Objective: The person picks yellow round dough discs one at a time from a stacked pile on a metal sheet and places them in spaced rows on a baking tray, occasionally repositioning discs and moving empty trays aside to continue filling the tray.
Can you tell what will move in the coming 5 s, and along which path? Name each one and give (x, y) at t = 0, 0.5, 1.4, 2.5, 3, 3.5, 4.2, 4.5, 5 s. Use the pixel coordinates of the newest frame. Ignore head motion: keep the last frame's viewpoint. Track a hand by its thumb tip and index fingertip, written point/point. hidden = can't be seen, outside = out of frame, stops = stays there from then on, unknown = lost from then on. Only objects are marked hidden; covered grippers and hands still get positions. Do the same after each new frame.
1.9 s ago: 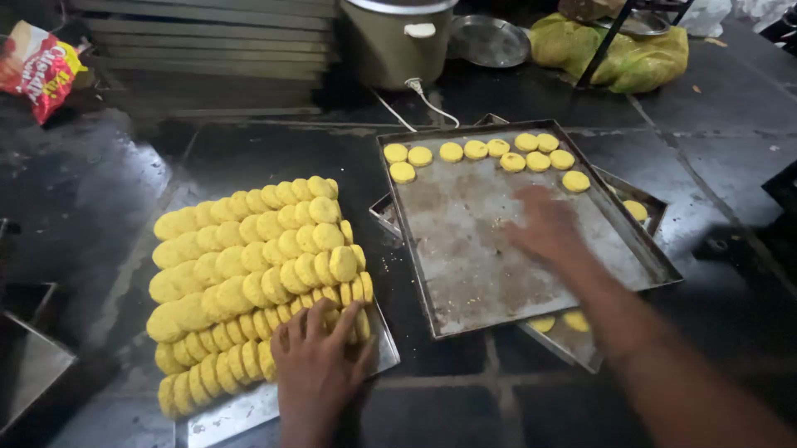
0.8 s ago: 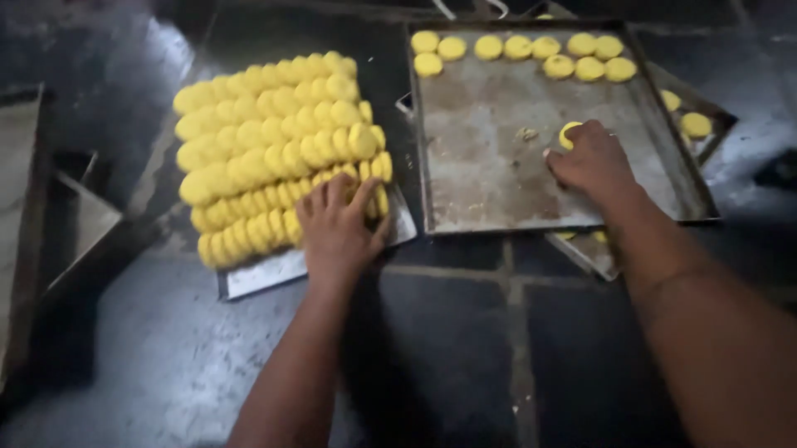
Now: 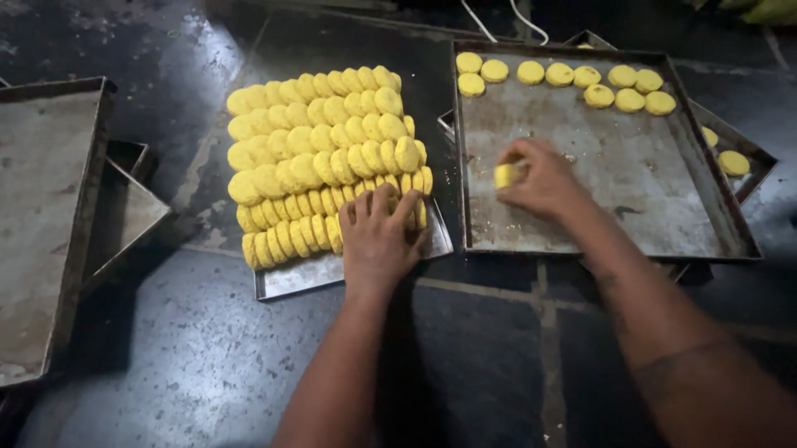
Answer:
metal baking tray: (593, 149) (593, 149) (593, 149) (593, 149) (593, 149) (597, 177) (620, 185) stops
yellow dough disc: (507, 177) (430, 212) (430, 209) stops
yellow dough disc: (468, 62) (468, 62) (468, 62) (468, 62) (474, 56) (497, 137) (535, 181) (540, 172) (384, 192)
yellow dough disc: (494, 71) (494, 71) (494, 71) (494, 71) (509, 100) (529, 137) (547, 157) (554, 164) (573, 184)
yellow dough disc: (471, 85) (471, 85) (471, 85) (471, 85) (482, 119) (496, 162) (534, 215) (544, 208) (546, 208)
right hand: (497, 199)/(504, 167) (435, 223)/(427, 195) (430, 219)/(423, 190) (493, 103)/(511, 67) (467, 70)/(470, 45) (500, 153)/(502, 128) (528, 195)/(535, 172) (534, 183)/(544, 161) (393, 213)/(388, 144)

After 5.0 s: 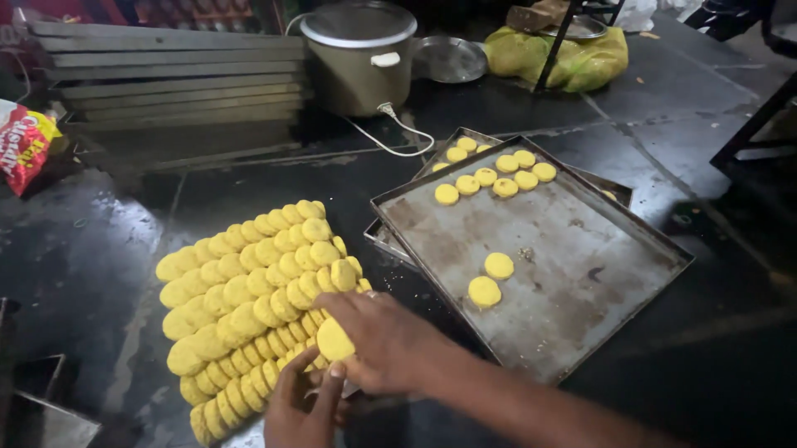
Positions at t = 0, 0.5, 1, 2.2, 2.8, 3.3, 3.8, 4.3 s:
yellow dough disc: (335, 339) (326, 363) (229, 374) (200, 397) (190, 403) (191, 403) hidden hidden
yellow dough disc: (498, 265) (498, 265) (498, 265) (500, 271) (493, 286) (385, 356) (236, 378) (220, 385)
yellow dough disc: (484, 291) (484, 291) (484, 291) (488, 296) (513, 320) (407, 374) (423, 417) (410, 424)
left hand: (329, 366)/(315, 350) (327, 400)/(323, 376) (213, 383)/(208, 376) (179, 399)/(175, 394) (197, 397)/(168, 376) (378, 377)/(376, 356) (225, 383)/(216, 378) (199, 391)/(186, 386)
right hand: (350, 360)/(326, 297) (327, 404)/(311, 330) (480, 288)/(469, 252) (480, 288)/(497, 249) (488, 313)/(487, 274) (401, 412)/(365, 359) outside/(369, 375) outside/(369, 401)

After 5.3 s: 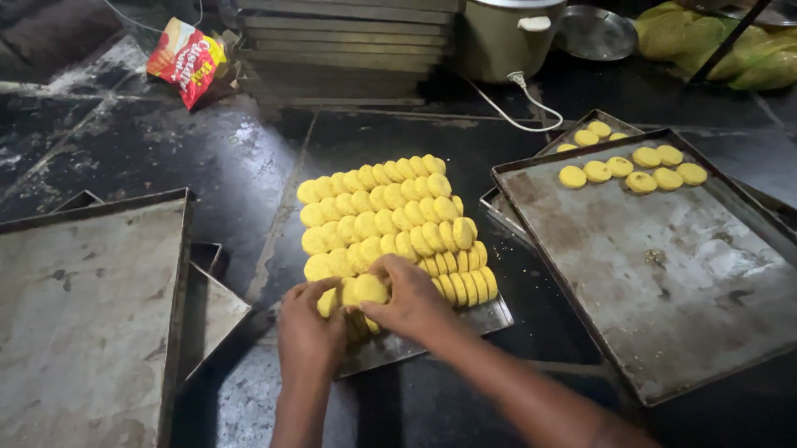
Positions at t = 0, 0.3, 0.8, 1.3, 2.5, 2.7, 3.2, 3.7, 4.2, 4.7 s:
yellow dough disc: (572, 177) (572, 177) (572, 177) (575, 177) (587, 284) (591, 286) (509, 247) (394, 291) stops
yellow dough disc: (596, 172) (596, 172) (596, 172) (601, 168) (606, 290) (614, 289) (529, 270) (412, 306) (435, 287) (411, 286)
left hand: (341, 309)/(332, 283) (343, 310)/(328, 280) (335, 290)/(313, 260) (317, 293)/(311, 276) (331, 293)/(330, 271) (325, 294)/(316, 270) (362, 313)/(332, 273) (382, 322)/(350, 280) (398, 318)/(375, 278) (400, 311)/(374, 277)
right hand: (362, 304)/(376, 274) (358, 304)/(376, 273) (504, 227)/(508, 205) (563, 183)/(572, 157) (597, 313)/(580, 264) (604, 309)/(576, 270) (512, 276)/(510, 232) (400, 316)/(393, 272) (426, 285)/(426, 272) (403, 302)/(421, 260)

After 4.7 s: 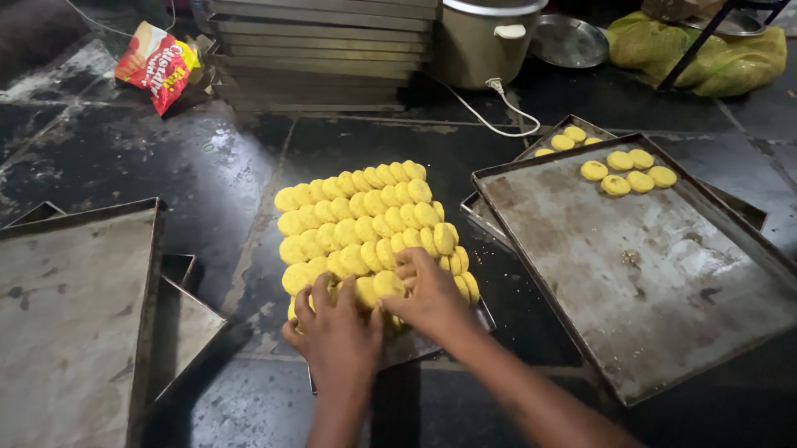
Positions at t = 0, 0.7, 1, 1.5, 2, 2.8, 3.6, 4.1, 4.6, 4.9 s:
yellow dough disc: (594, 171) (594, 171) (594, 171) (596, 160) (591, 177) (586, 282) (476, 285) (422, 278) (405, 271) (400, 273)
yellow dough disc with brown specks: (615, 185) (615, 185) (615, 185) hidden hidden (612, 301) (503, 297) (490, 297) (484, 293) (477, 290)
left hand: (377, 312)/(350, 278) (376, 309)/(350, 276) (381, 313)/(347, 267) (377, 288)/(346, 249) (393, 281)/(367, 244) (402, 296)/(345, 240) (454, 309)/(445, 291) (419, 291)/(411, 259) (404, 300)/(404, 262) (399, 300)/(399, 267)
right hand: (380, 302)/(398, 260) (380, 299)/(400, 269) (418, 274)/(433, 256) (589, 179)/(603, 159) (571, 195)/(591, 172) (608, 311)/(600, 264) (487, 310)/(470, 262) (474, 308)/(465, 283) (467, 305)/(470, 292) (469, 306)/(469, 285)

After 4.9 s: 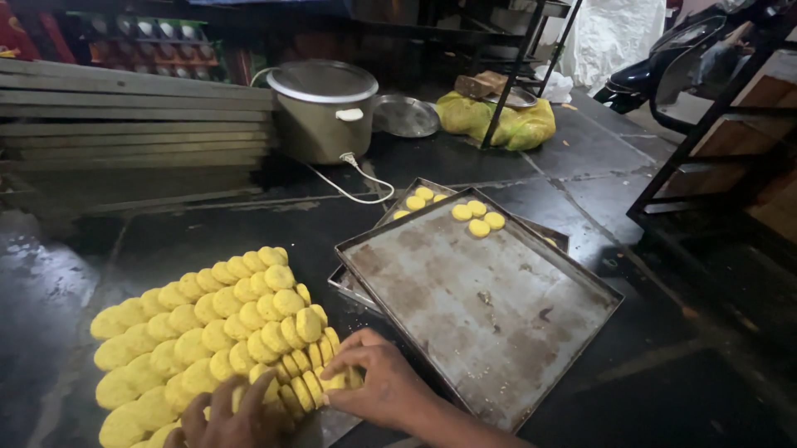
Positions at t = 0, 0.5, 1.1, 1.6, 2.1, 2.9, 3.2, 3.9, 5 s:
yellow dough disc: (263, 380) (267, 386) (249, 406) (245, 407) (249, 396) hidden hidden hidden hidden
yellow dough disc with brown specks: (339, 380) (337, 371) (291, 377) (284, 378) stops
yellow dough disc: (462, 212) (462, 212) (462, 212) (462, 212) (462, 212) (459, 210) (459, 208) (438, 322) (466, 335)
yellow dough disc: (478, 228) (478, 228) (478, 228) (478, 228) (478, 228) hidden hidden hidden (489, 364)
yellow dough disc: (476, 208) (476, 208) (476, 208) (476, 208) (476, 208) (474, 205) (474, 204) (449, 269) (449, 269)
left hand: (269, 409)/(263, 372) (273, 407)/(252, 374) (250, 432)/(242, 385) outside/(243, 380) (275, 414)/(250, 377) (273, 409)/(240, 375) (268, 415)/(235, 389) (278, 416)/(245, 381) (274, 421)/(244, 380)
right hand: (330, 401)/(330, 378) (342, 394)/(326, 358) (292, 394)/(300, 353) (287, 399)/(290, 370) (295, 391)/(303, 364) (444, 229)/(459, 207) (442, 232)/(457, 209) (461, 368)/(447, 331) (470, 354)/(452, 318)

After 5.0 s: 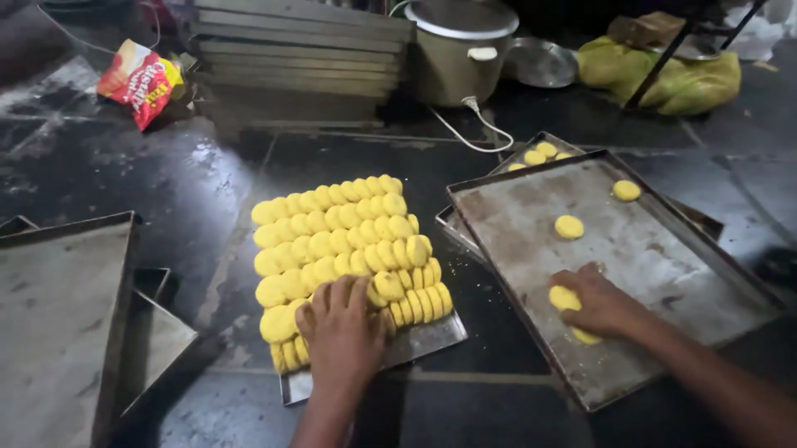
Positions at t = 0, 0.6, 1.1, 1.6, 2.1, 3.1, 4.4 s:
yellow dough disc: (565, 299) (546, 287) (460, 286) (398, 287) (397, 286) (405, 286) (405, 286)
yellow dough disc: (585, 332) (563, 323) (579, 334) (579, 334) (579, 334) (579, 334) (428, 279)
left hand: (382, 319)/(363, 280) (381, 312)/(367, 280) (394, 312)/(375, 273) (380, 320)/(378, 266) (389, 310)/(378, 271) (388, 308)/(384, 284) (396, 311)/(387, 277)
right hand: (565, 319)/(552, 280) (542, 313)/(531, 278) (460, 306)/(456, 271) (397, 301)/(415, 264) (396, 297)/(411, 266) (430, 301)/(447, 257) (425, 294)/(439, 248)

